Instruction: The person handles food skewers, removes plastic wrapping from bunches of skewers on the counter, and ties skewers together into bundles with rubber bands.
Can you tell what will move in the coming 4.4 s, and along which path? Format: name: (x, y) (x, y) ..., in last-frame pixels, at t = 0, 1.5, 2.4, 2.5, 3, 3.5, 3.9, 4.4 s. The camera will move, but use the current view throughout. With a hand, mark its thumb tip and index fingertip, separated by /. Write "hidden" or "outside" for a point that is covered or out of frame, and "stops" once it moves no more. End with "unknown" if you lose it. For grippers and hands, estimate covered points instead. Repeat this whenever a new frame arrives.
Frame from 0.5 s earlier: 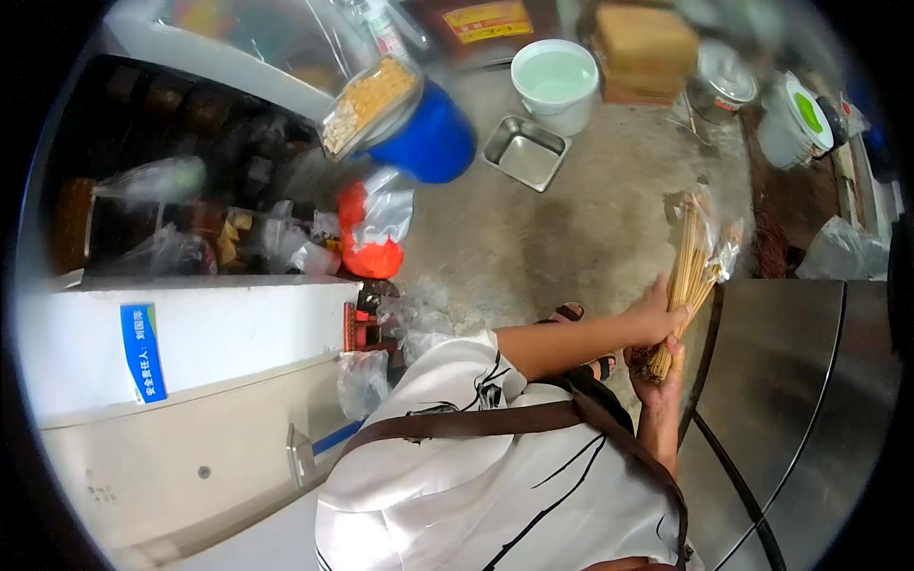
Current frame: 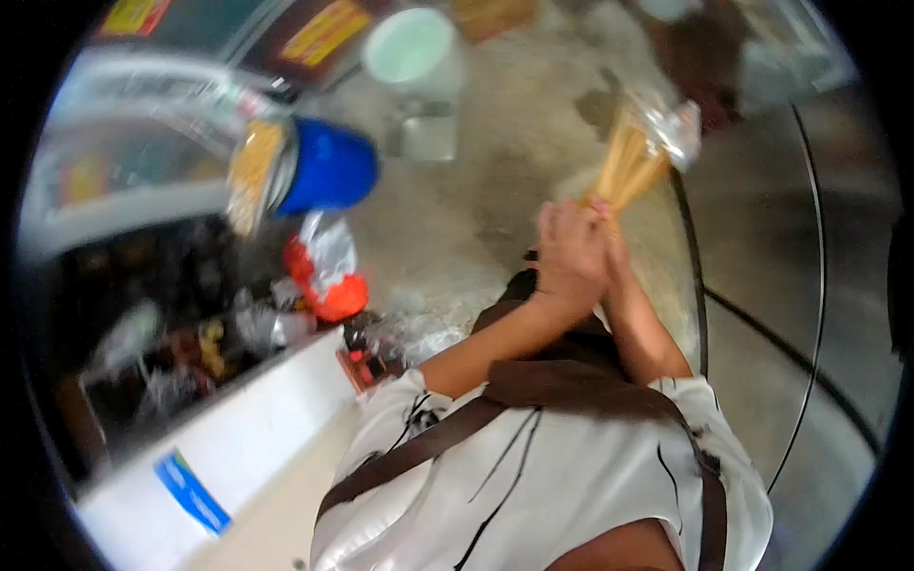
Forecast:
bundle of bamboo skewers with plastic wrap: (628, 164) (634, 133) (650, 132) (657, 140) (660, 199) (633, 175) (613, 178) (624, 154)
yellow rubber band: hidden (598, 195) (643, 220) (652, 234) (636, 220) (634, 224) (632, 228) (629, 232)
left hand: (602, 239)/(603, 223) (549, 155)/(559, 161) (680, 228)/(692, 207) (686, 243)/(698, 216) (658, 198)/(686, 223) (662, 189)/(676, 217) (652, 194)/(670, 213) (638, 172)/(649, 184)
right hand: (601, 201)/(581, 203) (645, 240)/(604, 220) (682, 276)/(645, 242) (685, 285)/(650, 248) (711, 259)/(686, 263) (659, 248)/(663, 231) (649, 233)/(654, 225) (646, 279)/(652, 281)

